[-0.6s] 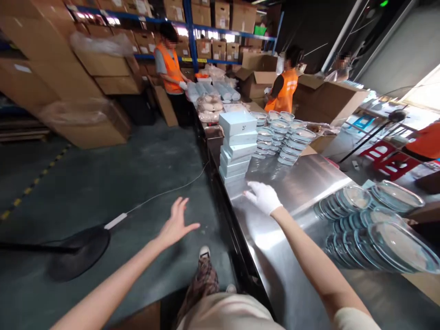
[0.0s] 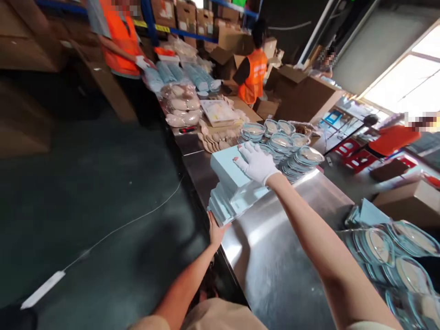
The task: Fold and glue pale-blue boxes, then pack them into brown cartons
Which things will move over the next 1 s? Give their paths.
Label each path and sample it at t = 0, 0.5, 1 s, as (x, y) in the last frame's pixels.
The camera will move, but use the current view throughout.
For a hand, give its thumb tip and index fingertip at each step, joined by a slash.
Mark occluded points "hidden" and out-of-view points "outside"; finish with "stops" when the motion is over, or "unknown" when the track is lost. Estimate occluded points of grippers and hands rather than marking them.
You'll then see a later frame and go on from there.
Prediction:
stack of pale-blue boxes: (234, 183) (271, 259) (284, 293)
left hand: (229, 223)/(211, 210) (221, 251)/(226, 225) (234, 281)/(243, 247)

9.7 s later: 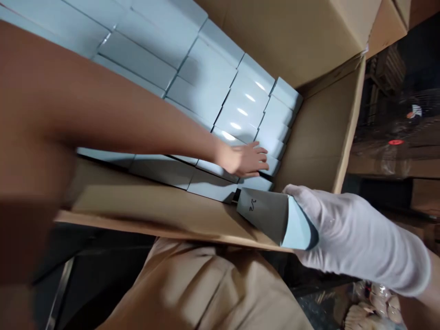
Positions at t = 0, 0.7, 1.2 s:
single pale-blue box: (275, 218) (256, 200) (250, 192)
left hand: (253, 179)/(259, 174) (253, 175)/(271, 166) (218, 199)/(247, 178)
right hand: (291, 233)/(280, 197) (262, 213)/(257, 189) (246, 198)/(243, 169)

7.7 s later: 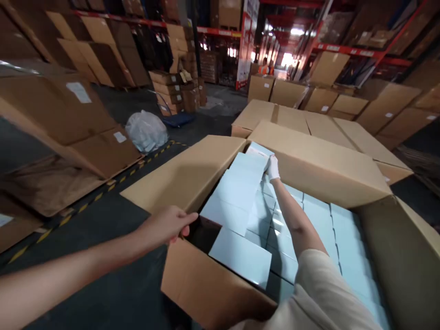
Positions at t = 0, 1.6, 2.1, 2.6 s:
row of pale-blue boxes: hidden (232, 196) (234, 185) (228, 186)
left hand: (204, 217)/(186, 235) (223, 261)/(224, 219) (229, 216)/(221, 191) (234, 211)/(221, 183)

